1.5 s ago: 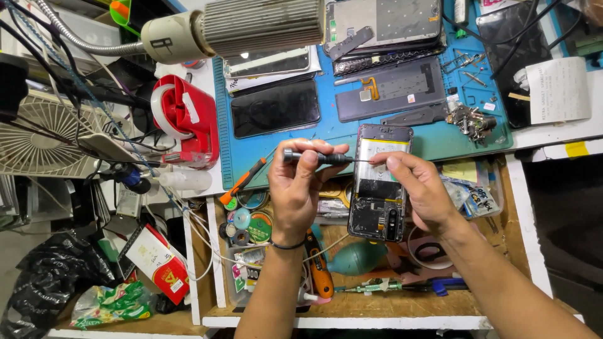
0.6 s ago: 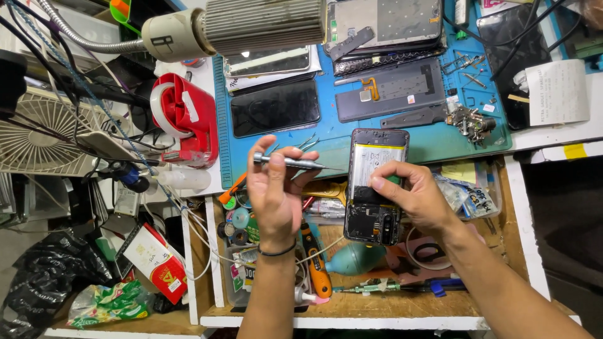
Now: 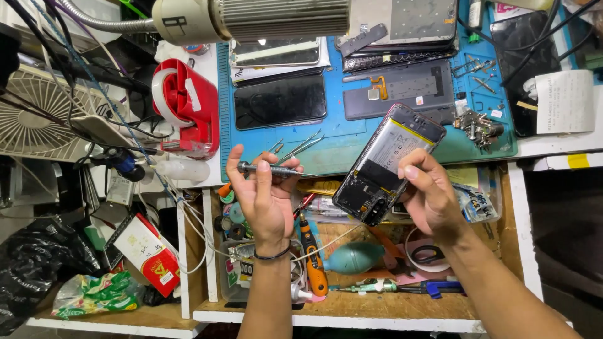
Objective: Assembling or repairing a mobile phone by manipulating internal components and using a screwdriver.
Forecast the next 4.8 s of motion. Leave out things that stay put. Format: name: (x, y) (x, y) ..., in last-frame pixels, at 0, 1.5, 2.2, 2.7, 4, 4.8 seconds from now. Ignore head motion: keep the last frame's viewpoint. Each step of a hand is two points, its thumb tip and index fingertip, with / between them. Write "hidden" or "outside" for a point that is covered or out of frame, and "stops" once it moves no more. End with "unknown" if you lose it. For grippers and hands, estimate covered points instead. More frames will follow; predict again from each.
opened smartphone with exposed battery: (389, 165) (383, 167) (357, 194) (370, 183) stops
gray metal precision screwdriver: (273, 170) (348, 190) (270, 205) (331, 199) (337, 198) (324, 196)
left hand: (260, 164)/(238, 146) (359, 191)/(337, 170) (275, 207)/(237, 201) (332, 207)/(303, 191) (338, 203)/(314, 192) (327, 202)/(295, 188)
right hand: (407, 165)/(402, 172) (401, 171)/(390, 188) (360, 208)/(357, 209) (379, 185)/(372, 201) (372, 193)/(367, 198) (378, 184)/(372, 202)

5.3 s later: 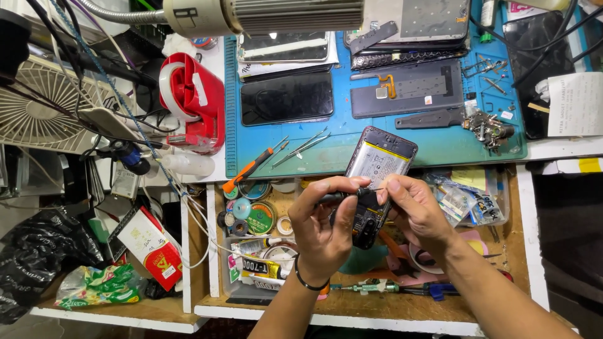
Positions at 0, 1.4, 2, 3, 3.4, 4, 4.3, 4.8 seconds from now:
opened smartphone with exposed battery: (377, 185) (378, 184) (382, 179) (386, 172) stops
gray metal precision screwdriver: (347, 196) (350, 195) (374, 191) (272, 230) (324, 195) (352, 191) (352, 186) (357, 172)
left hand: (351, 202)/(328, 185) (374, 191)/(375, 186) (375, 198)/(371, 192) (292, 241)/(290, 210) (337, 189)/(305, 191) (374, 184)/(337, 185) (375, 181)/(340, 182) (370, 176)/(341, 155)
right hand: (391, 182)/(386, 205) (391, 179)/(382, 202) (386, 183)/(387, 209) (413, 165)/(405, 189) (411, 168)/(403, 192) (406, 170)/(396, 195) (404, 170)/(393, 193) (405, 162)/(396, 184)

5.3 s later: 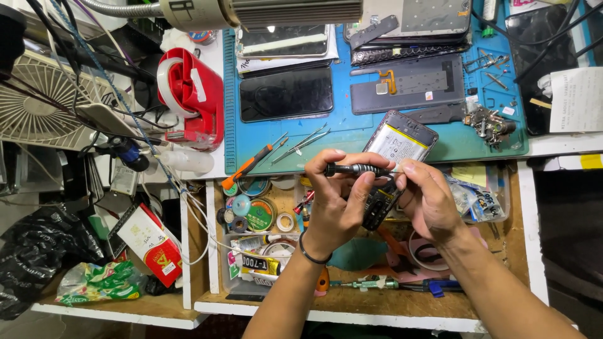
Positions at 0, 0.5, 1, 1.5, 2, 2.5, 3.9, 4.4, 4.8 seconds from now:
opened smartphone with exposed battery: (391, 168) (391, 167) (391, 168) (391, 167) (390, 168) (390, 168) (385, 173) (386, 174) (370, 194)
gray metal precision screwdriver: (361, 170) (360, 173) (362, 175) (360, 177) (349, 187) (364, 186) (363, 180) (348, 179) (275, 176)
left hand: (371, 173)/(344, 151) (370, 176)/(344, 155) (372, 177)/(346, 158) (370, 179)/(344, 163) (364, 188)/(333, 174) (384, 187)/(361, 173) (374, 183)/(349, 163) (363, 181)/(330, 160) (279, 178)/(241, 172)
right hand: (407, 161)/(400, 183) (407, 165)/(396, 187) (406, 164)/(396, 185) (408, 164)/(398, 186) (412, 158)/(397, 194) (418, 164)/(407, 204) (410, 162)/(399, 196) (419, 160)/(391, 189) (382, 190)/(415, 128)

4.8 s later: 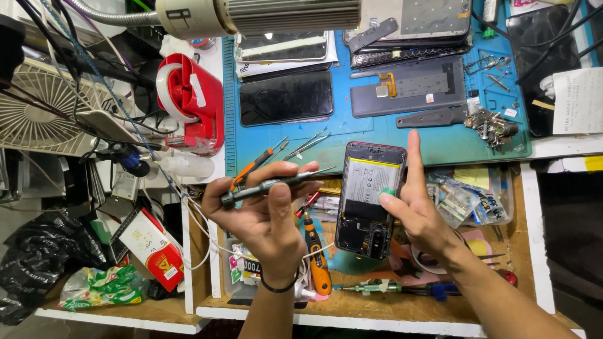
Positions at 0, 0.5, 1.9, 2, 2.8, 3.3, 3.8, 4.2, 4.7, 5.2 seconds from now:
opened smartphone with exposed battery: (370, 200) (365, 213) (366, 216) (365, 218) (365, 213) (365, 213) (364, 214) (363, 214) (364, 210) (369, 202)
gray metal precision screwdriver: (273, 185) (340, 182) (324, 182) (318, 183) (296, 176) (297, 178) (297, 178) (305, 183) (334, 179) (347, 164)
left hand: (277, 186)/(239, 181) (350, 184)/(314, 171) (334, 180)/(295, 168) (326, 184)/(292, 176) (303, 175)/(274, 169) (304, 176)/(275, 170) (307, 176)/(278, 170) (319, 184)/(290, 181) (341, 186)/(324, 180) (352, 168)/(358, 148)
right hand: (382, 195)/(415, 132) (378, 199)/(376, 147) (376, 202)/(372, 148) (375, 202)/(368, 153) (378, 197)/(374, 152) (377, 198)/(373, 153) (377, 198)/(373, 152) (376, 198)/(374, 153) (376, 196)/(375, 150) (378, 184)/(375, 142)

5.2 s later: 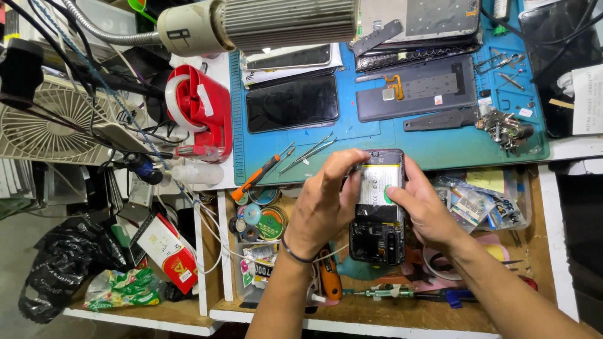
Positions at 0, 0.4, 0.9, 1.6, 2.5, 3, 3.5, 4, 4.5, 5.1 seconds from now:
gray metal precision screwdriver: (352, 170) (359, 162) (360, 155) (358, 146) (352, 151) (355, 153) (360, 160) (348, 149) (360, 152) (357, 155)
left hand: (358, 174)/(363, 154) (366, 164)/(376, 137) (367, 158)/(379, 139) (375, 144)/(360, 122) (376, 158)/(349, 124) (384, 167)/(359, 127) (374, 171)/(383, 146) (365, 145)/(349, 119) (384, 160)/(368, 123) (360, 160)/(368, 132)

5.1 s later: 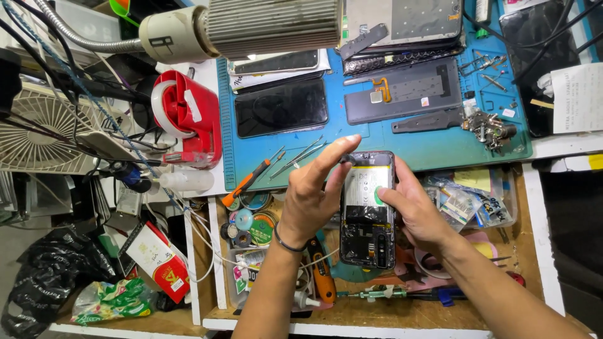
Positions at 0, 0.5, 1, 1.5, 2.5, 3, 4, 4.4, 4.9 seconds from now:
opened smartphone with exposed battery: (367, 209) (368, 209) (368, 209) (368, 211) (368, 229) (379, 220) (374, 220) stops
gray metal precision screwdriver: (345, 160) (330, 154) (347, 160) (341, 162) (313, 195) (322, 153) (338, 99) (318, 91) (273, 79)
dark phone back cover with orange flex cable: (402, 91) (402, 91) (402, 91) (402, 91) (402, 91) (402, 91) (406, 93) (396, 85) (383, 38)
left hand: (348, 165)/(355, 137) (344, 154)/(328, 127) (357, 170)/(357, 135) (345, 166)/(347, 139) (343, 186)/(343, 178) (344, 148)/(345, 147) (353, 111)/(344, 105) (342, 100)/(341, 92) (308, 72)/(306, 62)
right hand: (377, 192)/(376, 148) (377, 192)/(375, 148) (377, 193)/(374, 149) (377, 193)/(375, 149) (384, 220)/(372, 165) (383, 193)/(382, 153) (374, 195)/(376, 156) stops

